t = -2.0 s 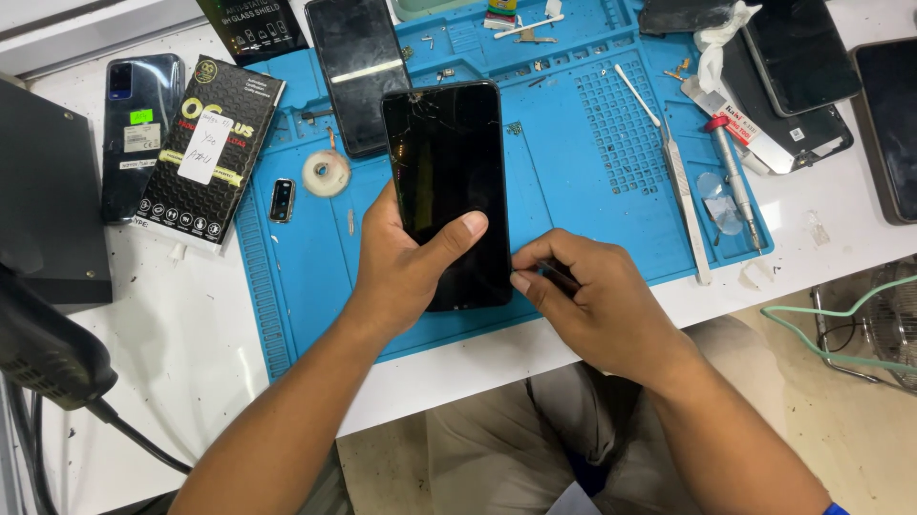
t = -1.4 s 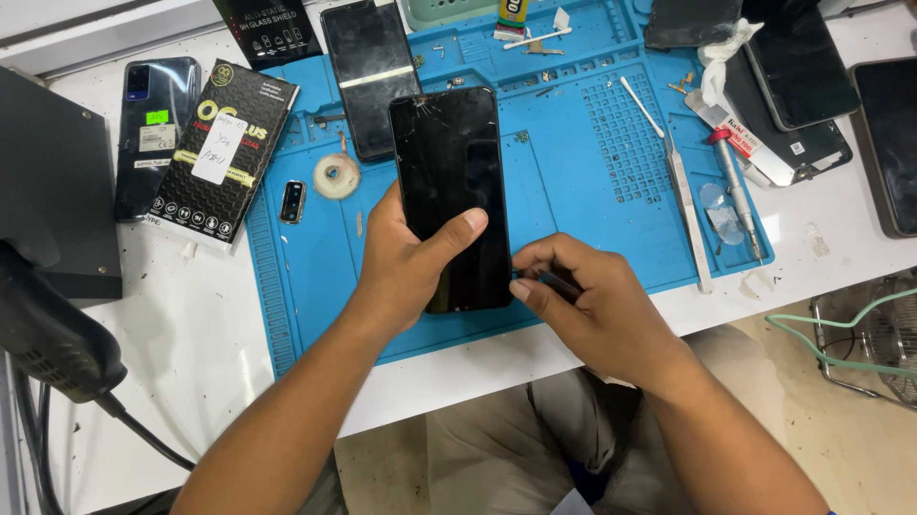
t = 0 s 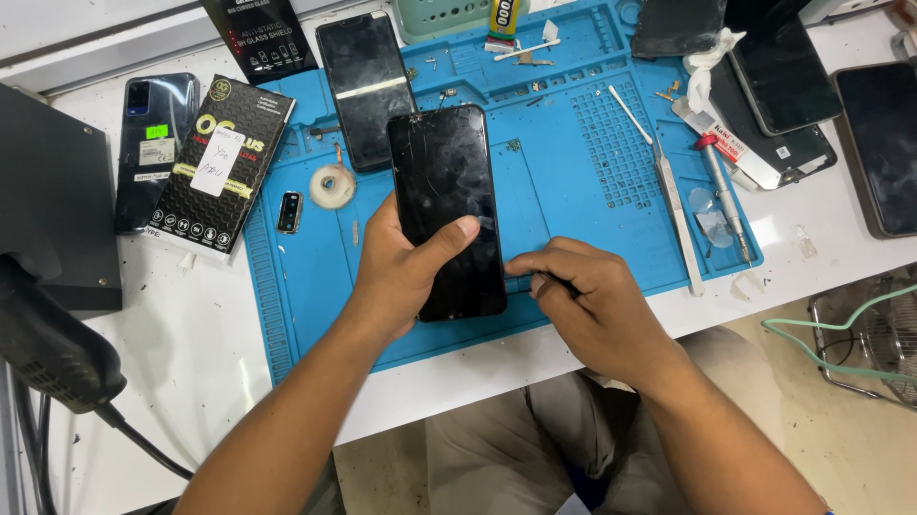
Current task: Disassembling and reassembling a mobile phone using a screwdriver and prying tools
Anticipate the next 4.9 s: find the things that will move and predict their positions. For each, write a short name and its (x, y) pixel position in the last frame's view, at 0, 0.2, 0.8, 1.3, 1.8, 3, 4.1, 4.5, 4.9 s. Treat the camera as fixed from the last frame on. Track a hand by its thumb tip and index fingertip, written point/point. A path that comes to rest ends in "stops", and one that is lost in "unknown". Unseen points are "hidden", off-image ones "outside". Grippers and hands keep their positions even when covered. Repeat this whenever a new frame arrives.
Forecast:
black phone with cracked screen: (447, 213) (447, 213) (436, 209) (430, 202) (404, 185) (432, 200) (498, 182) (434, 234) (448, 270)
SIM tray with red and white card: (517, 283) (519, 282) (521, 273) (533, 229) (545, 144) (533, 128) stops
orange pry tool with metal blade: (563, 283) (567, 283) (575, 269) (592, 230) (599, 147) (591, 194) (654, 209) (632, 185) (610, 160)
left hand: (474, 217)/(456, 198) (474, 217)/(457, 197) (463, 213)/(449, 186) (455, 208)/(444, 178) (426, 192)/(411, 157) (455, 221)/(448, 195) (378, 178)/(465, 179) (416, 183)/(431, 170) (443, 203)/(460, 204)
right hand: (543, 276)/(502, 268) (544, 273)/(501, 264) (547, 262)/(514, 255) (553, 228)/(533, 216) (558, 160)/(548, 136) (543, 195)/(534, 199) (609, 207)/(621, 164) (481, 348)/(508, 285) (576, 291)/(553, 291)

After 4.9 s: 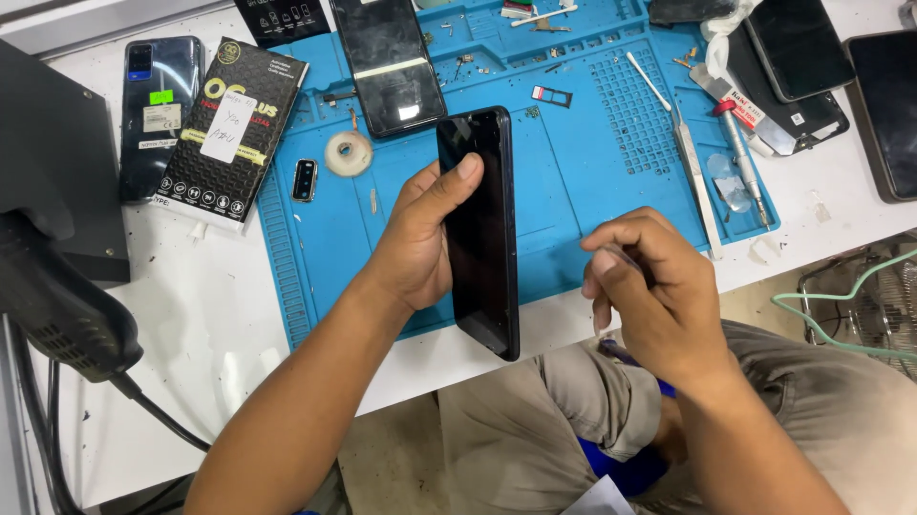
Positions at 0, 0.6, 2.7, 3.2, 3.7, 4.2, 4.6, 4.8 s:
black phone with cracked screen: (480, 232) (476, 211) (471, 197) (478, 199) (474, 201) (486, 213) stops
orange pry tool with metal blade: (630, 127) (602, 101) stops
left hand: (477, 161)/(490, 165) (464, 145)/(480, 156) (470, 178)/(463, 179) (477, 176)/(482, 186) (477, 169)/(474, 151) (499, 183)/(485, 170) (503, 185)/(496, 166) (505, 187)/(498, 166)
right hand: (610, 251)/(586, 251) (602, 68)/(609, 42) unknown

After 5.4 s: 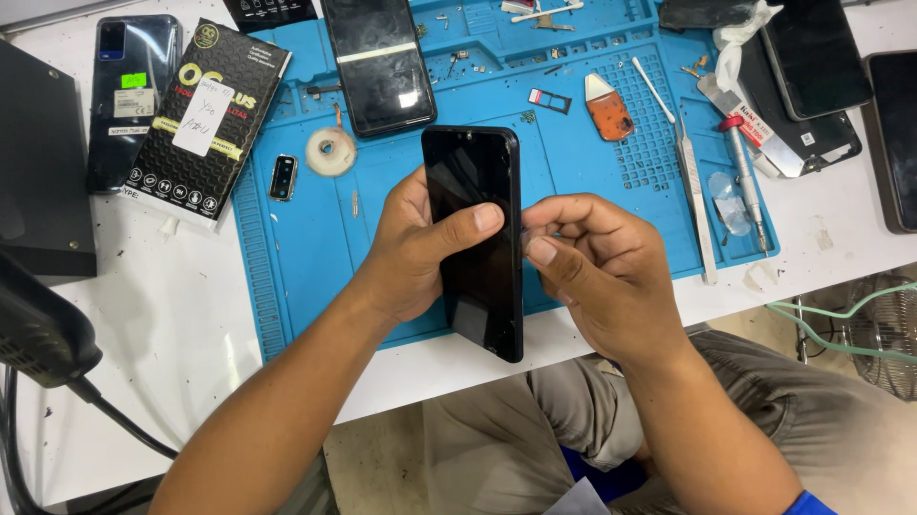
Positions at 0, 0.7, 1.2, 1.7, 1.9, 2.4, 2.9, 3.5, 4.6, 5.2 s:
black phone with cracked screen: (474, 240) (476, 242) (483, 254) (471, 243) (473, 247) (460, 236) (498, 256) (475, 164) (448, 213) (445, 209)
left hand: (494, 212)/(490, 183) (496, 214)/(492, 182) (502, 230)/(500, 192) (489, 211)/(483, 180) (494, 214)/(487, 180) (466, 190)/(474, 168) (458, 194)/(502, 181) (415, 156)/(448, 124) (453, 181)/(447, 158) (452, 175)/(439, 163)
right hand: (538, 244)/(524, 220) (526, 250)/(524, 219) (529, 238)/(528, 214) (517, 246)/(523, 253) (520, 232)/(523, 240) (511, 255)/(503, 265) (567, 177)/(572, 198) (478, 281)/(517, 238) (517, 320)/(508, 318) (517, 308)/(521, 285)

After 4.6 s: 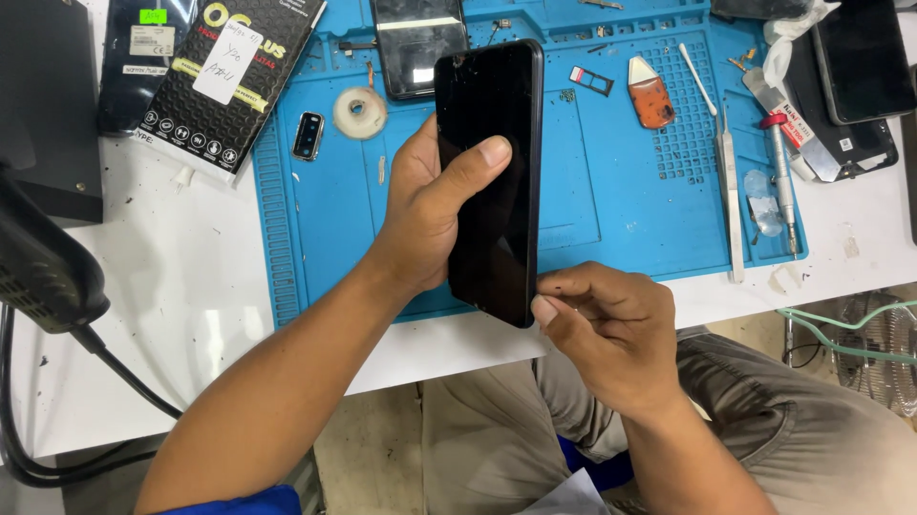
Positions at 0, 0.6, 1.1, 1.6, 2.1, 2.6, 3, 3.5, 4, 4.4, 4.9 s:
black phone with cracked screen: (490, 183) (489, 177) (482, 167) (482, 167) (491, 173) (495, 180) (504, 199) (505, 210) (500, 221) (487, 228) (487, 234)
left hand: (508, 146)/(500, 122) (512, 138)/(496, 125) (499, 131)/(492, 110) (499, 134)/(495, 103) (510, 138)/(506, 113) (513, 142)/(511, 118) (524, 156)/(522, 133) (538, 176)/(534, 138) (534, 186)/(534, 150) (528, 204)/(533, 164) (525, 220)/(537, 175)
right hand: (546, 302)/(537, 299) (548, 289)/(554, 265) (547, 267)/(557, 229) (543, 258)/(559, 228) (551, 241)/(569, 194) (553, 211)/(572, 164) (559, 163)/(583, 78) (586, 139)/(589, 93) (594, 141)/(588, 120) (589, 159)/(575, 142) (595, 177)/(566, 154)

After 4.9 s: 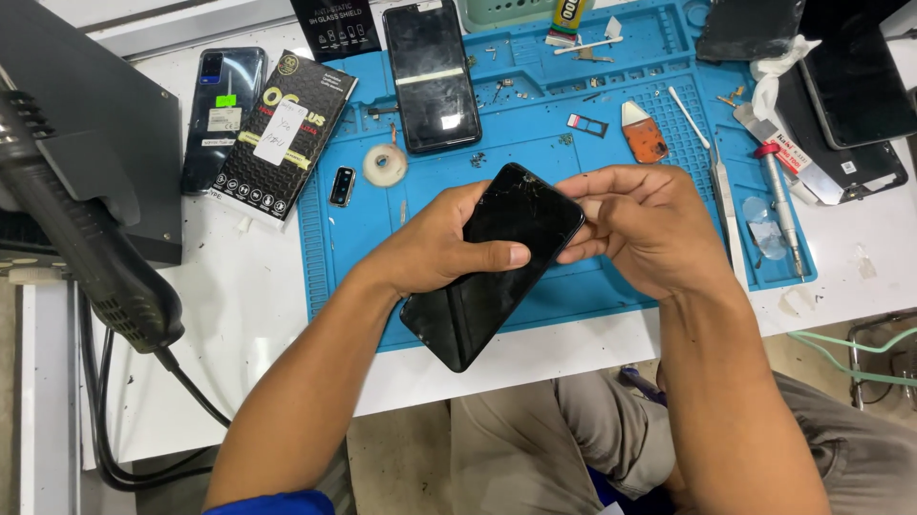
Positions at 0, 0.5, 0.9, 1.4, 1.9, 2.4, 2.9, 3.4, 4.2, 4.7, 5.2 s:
black phone with cracked screen: (493, 266) (488, 262) (491, 127) (446, 152) (461, 155) (467, 159) (470, 163) (469, 160) (429, 144) (427, 140) (434, 146)
left hand: (523, 253)/(534, 213) (476, 191)/(524, 197) (415, 143)/(475, 118) (432, 134)/(451, 125) (453, 139)/(455, 131) (465, 143)/(459, 139) (469, 147)/(466, 137) (471, 144)/(467, 134) (452, 136)/(444, 134) (468, 138)/(446, 136) (479, 160)/(455, 138)
right hand: (590, 212)/(563, 193) (606, 214)/(565, 169) (609, 172)/(622, 108) (536, 228)/(557, 161) (556, 217)/(574, 151) (574, 208)/(582, 162) (580, 202)/(579, 168) (584, 190)/(577, 158) (521, 220)/(514, 181) (521, 224)/(508, 194) (522, 236)/(508, 202)

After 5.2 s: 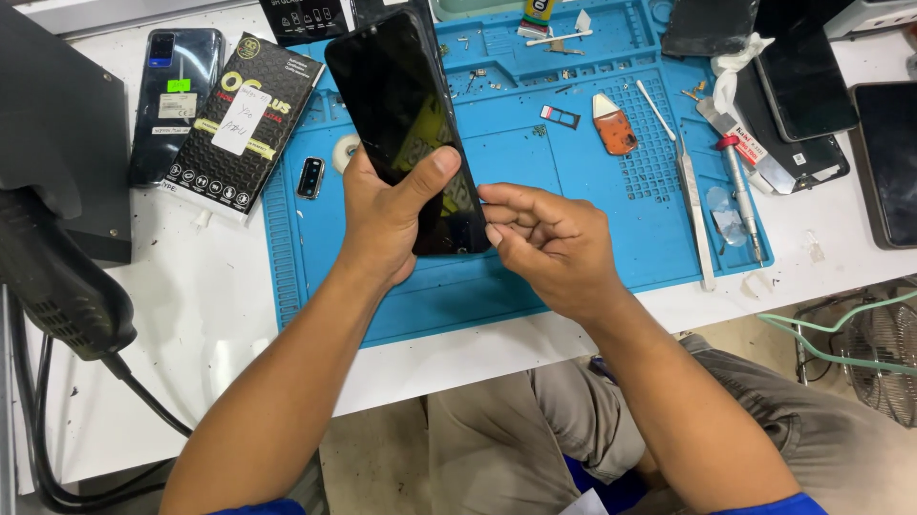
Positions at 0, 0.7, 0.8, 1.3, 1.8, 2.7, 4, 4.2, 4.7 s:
black phone with cracked screen: (407, 136) (436, 153) (442, 160) (460, 169) (480, 187) (492, 203) (496, 215) (495, 215) (500, 222)
left hand: (454, 150)/(429, 128) (478, 174)/(456, 138) (483, 182)/(464, 142) (490, 194)/(480, 152) (502, 211)/(493, 166) (509, 230)/(506, 183) (508, 251)/(509, 201) (508, 251)/(508, 203) (508, 260)/(511, 209)
right hand: (498, 228)/(484, 193) (502, 220)/(500, 170) (506, 219)/(508, 160) (513, 211)/(509, 153) (531, 199)/(546, 128) (554, 187)/(577, 113) (573, 176)/(570, 130) (573, 172)/(571, 125) (589, 172)/(585, 139)

